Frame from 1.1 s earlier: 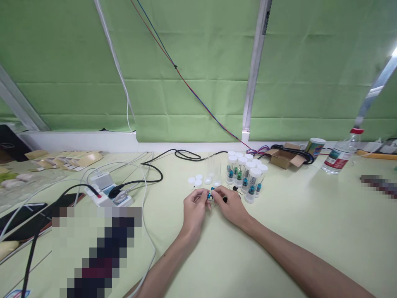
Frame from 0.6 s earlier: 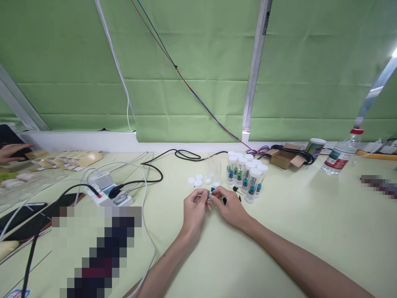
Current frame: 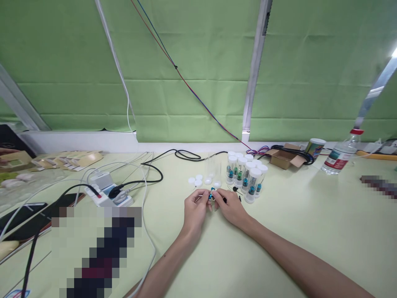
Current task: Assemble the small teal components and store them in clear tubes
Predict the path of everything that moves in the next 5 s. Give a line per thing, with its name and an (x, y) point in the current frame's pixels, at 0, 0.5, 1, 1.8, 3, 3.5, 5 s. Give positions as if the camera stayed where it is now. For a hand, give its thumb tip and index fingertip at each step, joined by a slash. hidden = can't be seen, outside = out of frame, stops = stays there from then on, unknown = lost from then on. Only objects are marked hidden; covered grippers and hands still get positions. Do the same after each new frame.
right hand: (213, 192)/(215, 205) (211, 198)/(210, 196) (212, 193)/(217, 207) (212, 196)/(211, 201) (211, 197)/(212, 200) (213, 192)/(217, 208) (210, 198)/(211, 198)

